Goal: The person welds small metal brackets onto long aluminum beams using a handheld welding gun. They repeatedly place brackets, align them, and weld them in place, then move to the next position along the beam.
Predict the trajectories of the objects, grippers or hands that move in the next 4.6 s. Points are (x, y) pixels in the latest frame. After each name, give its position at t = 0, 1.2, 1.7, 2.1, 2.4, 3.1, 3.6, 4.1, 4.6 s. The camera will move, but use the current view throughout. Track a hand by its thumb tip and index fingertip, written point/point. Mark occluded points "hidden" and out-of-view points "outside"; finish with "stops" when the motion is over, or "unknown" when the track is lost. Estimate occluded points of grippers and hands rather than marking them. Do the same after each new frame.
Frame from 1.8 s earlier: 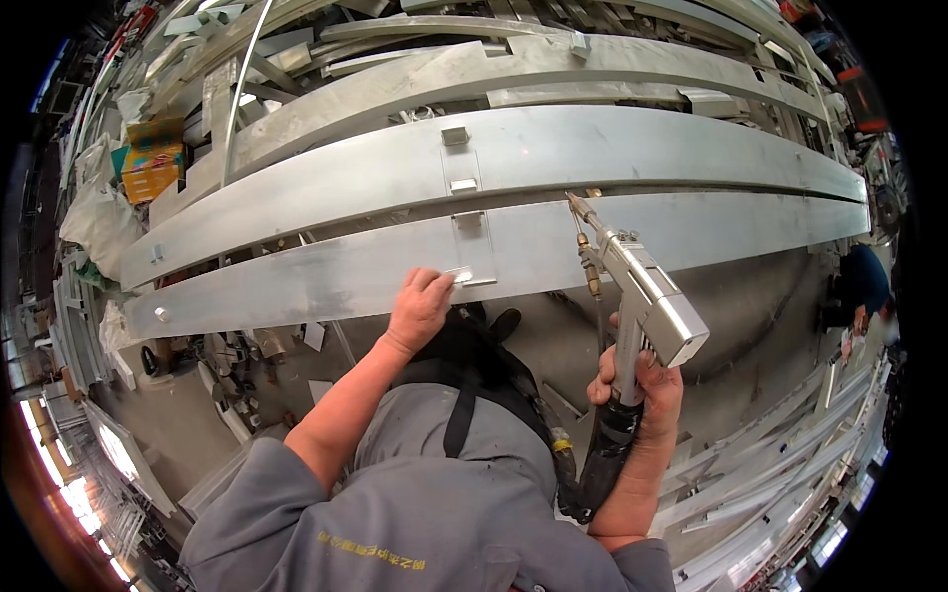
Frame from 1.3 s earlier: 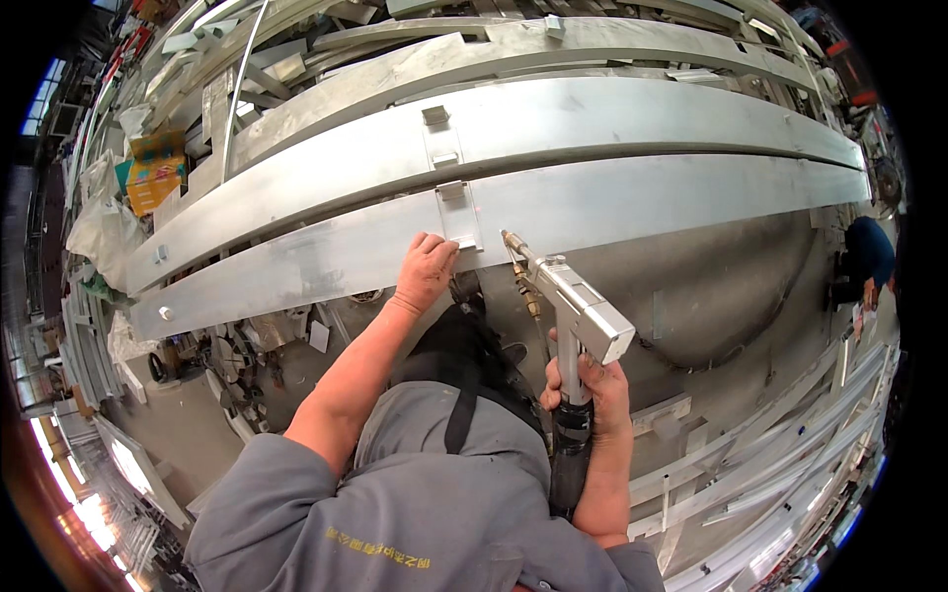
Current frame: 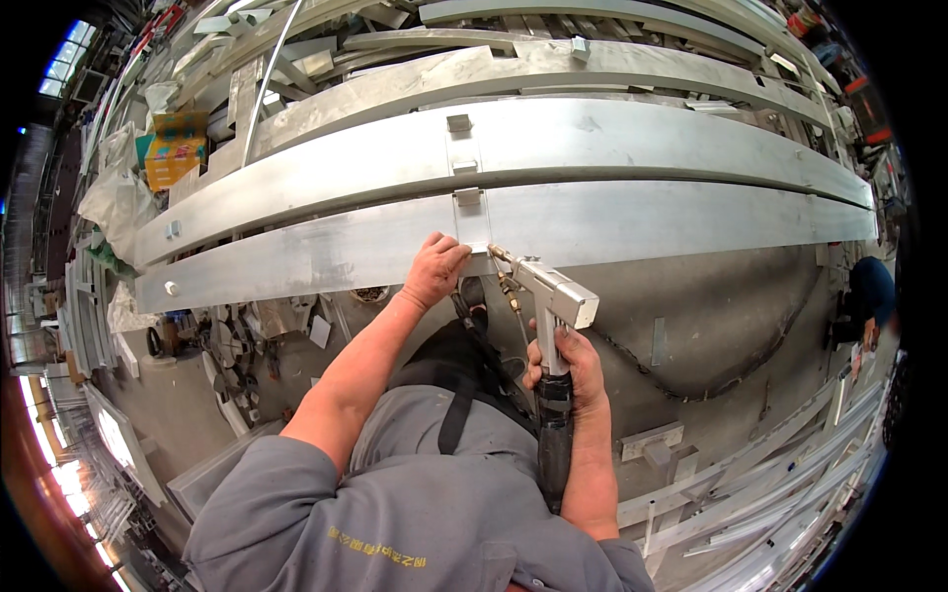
handheld silver welding gun: (550, 296) (583, 308) (566, 326) (429, 325) (401, 308) (401, 295) (405, 295) (405, 300) (381, 275)
rectangular metal frame jig: (472, 223) (469, 222) (466, 197) (371, 243) stops
left hand: (465, 258)/(468, 251) (456, 223)/(440, 229) (449, 200)/(442, 208) (331, 252)/(320, 261) stops
right hand: (564, 323)/(534, 325) (595, 348)/(560, 328) (570, 377)/(541, 348) (423, 365)/(439, 350) (387, 344)/(420, 342) (386, 326)/(421, 330) (389, 328)/(423, 330) (390, 338)/(424, 338) (369, 312)/(402, 313)

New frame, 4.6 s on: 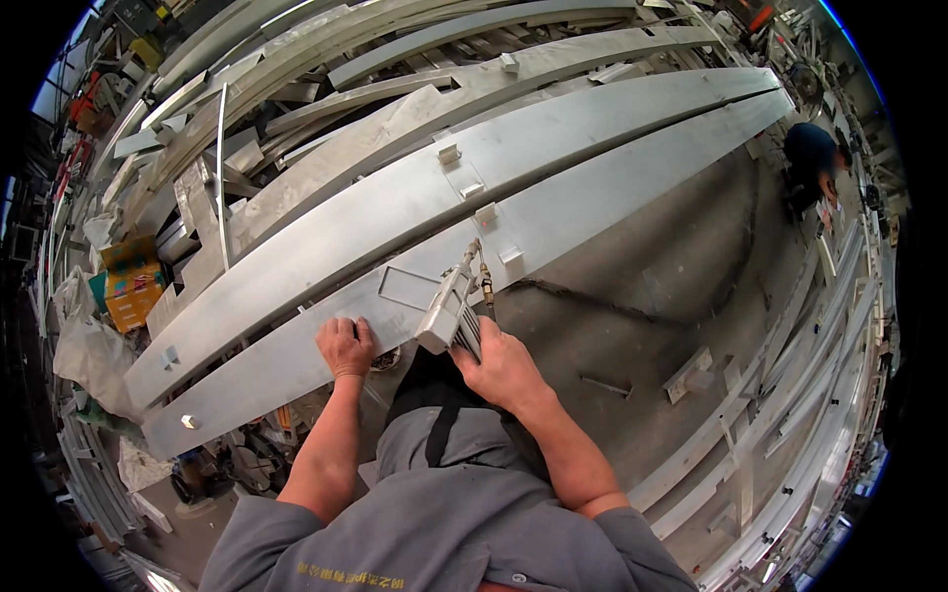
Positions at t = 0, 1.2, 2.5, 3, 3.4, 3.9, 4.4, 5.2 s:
handheld silver welding gun: (449, 308) (443, 277) (514, 282) (582, 246) (580, 226) (576, 224) (577, 220) (602, 242)
left hand: (360, 319)/(354, 330) (361, 325)/(354, 334) (361, 320)/(354, 331) (352, 318)/(345, 331) (346, 323)/(341, 335) stops
right hand: (454, 345)/(481, 334) (447, 313)/(476, 306) (507, 340)/(529, 305) (583, 269)/(575, 282) (595, 242)/(575, 259) (590, 235)/(572, 257) (593, 230)/(576, 253) (628, 254)/(597, 273)

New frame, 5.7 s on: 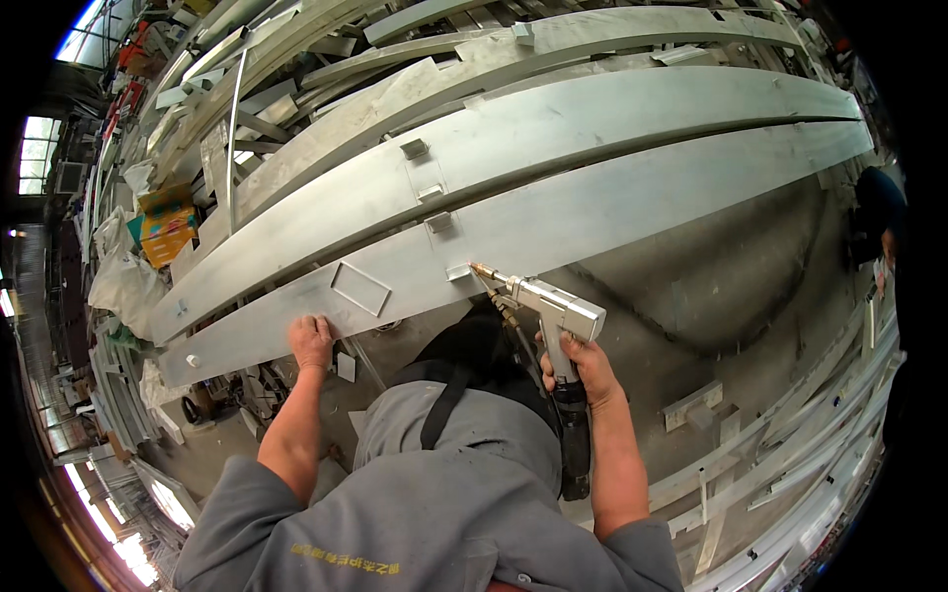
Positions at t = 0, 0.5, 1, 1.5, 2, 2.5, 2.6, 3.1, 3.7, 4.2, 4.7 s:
handheld silver welding gun: (554, 306) (556, 297) (556, 302) (561, 303) (556, 299) (555, 301) (553, 301) (694, 295) (463, 340) (448, 317) (449, 314)
left hand: (320, 318)/(316, 326) (349, 352)/(342, 358) (382, 387)/(377, 393) (382, 386)/(378, 394) (387, 387)/(384, 398) (390, 375)/(384, 382) (390, 378)/(384, 384) (542, 439)/(551, 388) (337, 436)/(331, 404) (325, 411)/(319, 387) (317, 411)/(312, 388)
right hand: (563, 333)/(543, 337) (575, 315)/(548, 331) (574, 321)/(550, 335) (576, 327)/(549, 333) (571, 322)/(547, 334) (571, 321)/(546, 335) (569, 324)/(544, 334) (631, 390)/(640, 279) (446, 330)/(447, 327) (426, 309)/(430, 310) (421, 308)/(426, 310)

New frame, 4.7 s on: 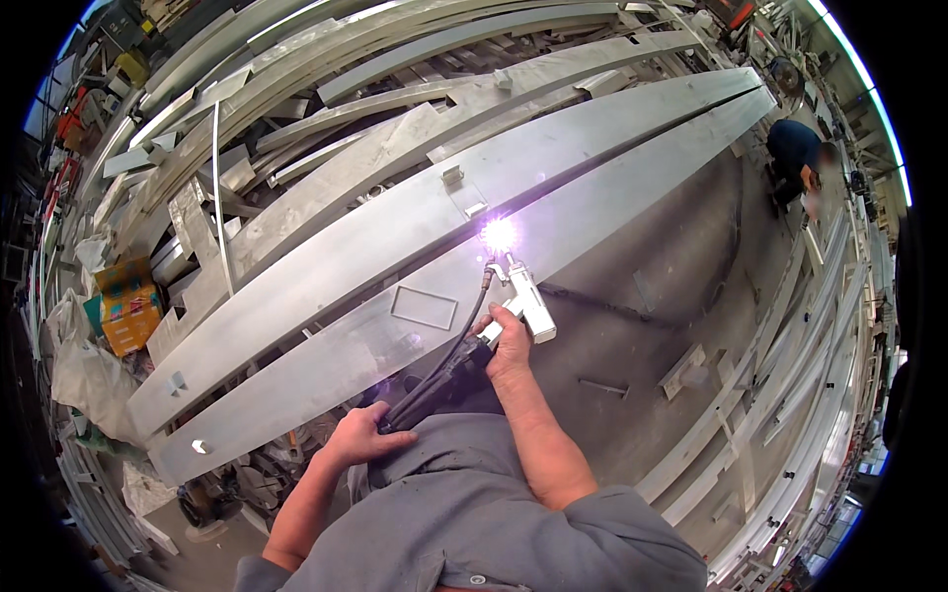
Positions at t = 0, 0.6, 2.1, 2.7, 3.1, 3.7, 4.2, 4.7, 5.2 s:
handheld silver welding gun: (526, 300) (526, 304) (531, 301) (527, 303) (521, 311) (454, 253) stops
left hand: (414, 439)/(390, 424) (416, 447)/(386, 433) (415, 435)/(390, 421) (409, 441)/(382, 426) (394, 458)/(368, 431) (325, 401)/(323, 386) (333, 372)/(325, 364) stops
right hand: (493, 306)/(495, 309) (491, 309)/(493, 311) (496, 302)/(498, 305) (491, 306)/(492, 309) (484, 322)/(482, 321) (403, 282)/(414, 273) (410, 262)/(423, 261) (412, 257)/(420, 262) (413, 256)/(416, 264)

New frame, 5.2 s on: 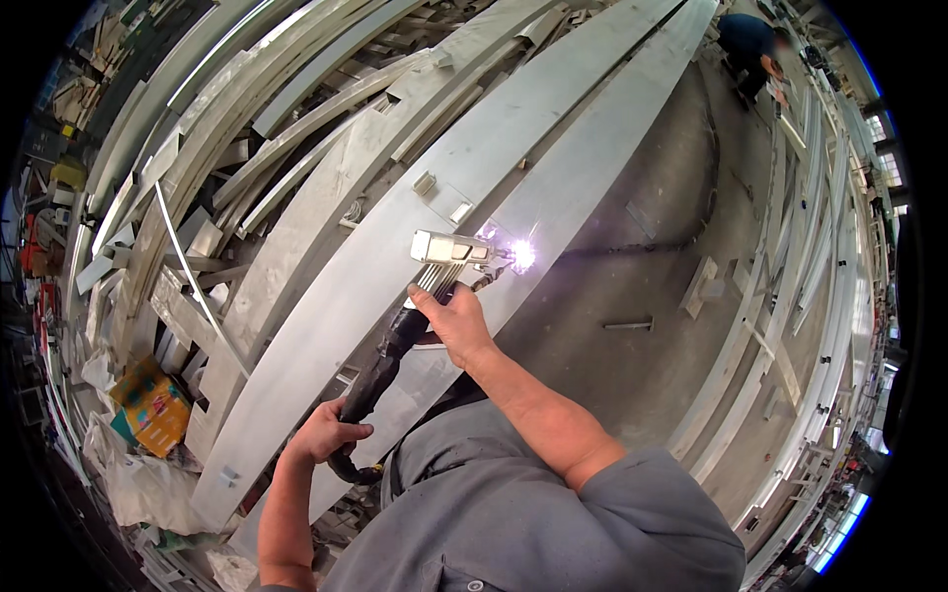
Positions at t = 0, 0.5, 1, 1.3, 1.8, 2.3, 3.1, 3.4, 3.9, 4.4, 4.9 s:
handheld silver welding gun: (446, 253) (442, 258) (438, 263) (402, 289) (247, 353) (251, 373) stops
rectangular metal frame jig: (443, 335) (443, 335) (443, 335) (443, 335) (439, 337) (447, 306) (388, 362) (388, 367) (424, 338) (355, 488) (284, 498)
left hand: (373, 430)/(366, 419) (371, 436)/(364, 425) (373, 445)/(365, 434) (401, 487)/(391, 471) (351, 425)/(357, 439) (447, 446)/(436, 447) (595, 477)/(598, 475) (574, 494)/(576, 492) (531, 525)/(532, 520) (464, 555)/(466, 551) (380, 565)/(382, 562)
right hand: (414, 290)/(420, 294) (409, 295)/(419, 300) (407, 306)/(416, 307) (367, 364)/(376, 335) (458, 344)/(449, 310) (475, 308)/(468, 280) (415, 356)/(396, 325) (417, 360)/(397, 329) (425, 352)/(442, 320) (381, 485)/(373, 466) (305, 492)/(296, 470)

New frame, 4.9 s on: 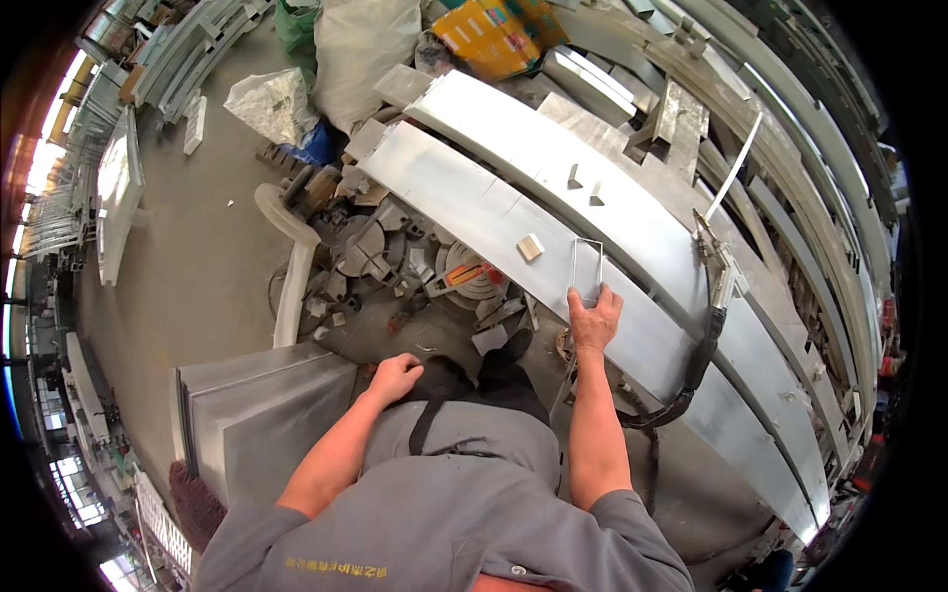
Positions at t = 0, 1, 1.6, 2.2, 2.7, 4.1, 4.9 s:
rectangular metal frame jig: (587, 272) (613, 290) (607, 285) (548, 171) (536, 168) (537, 161) (539, 159)
small metal angle bracket: (573, 178) (573, 178) (573, 178) (573, 178) (583, 182) (549, 193) (574, 183)
left hand: (421, 369)/(417, 365) (348, 335)/(345, 340) (374, 279)/(371, 278) (502, 189)/(504, 177) (507, 186)/(539, 152) (510, 179)/(542, 148) (514, 144)/(528, 113)
right hand: (574, 292)/(604, 284) (590, 309)/(623, 303) (586, 301)/(618, 299) (520, 187)/(560, 191) (583, 195)/(588, 174) (547, 195)/(553, 192) (543, 203)/(552, 208)

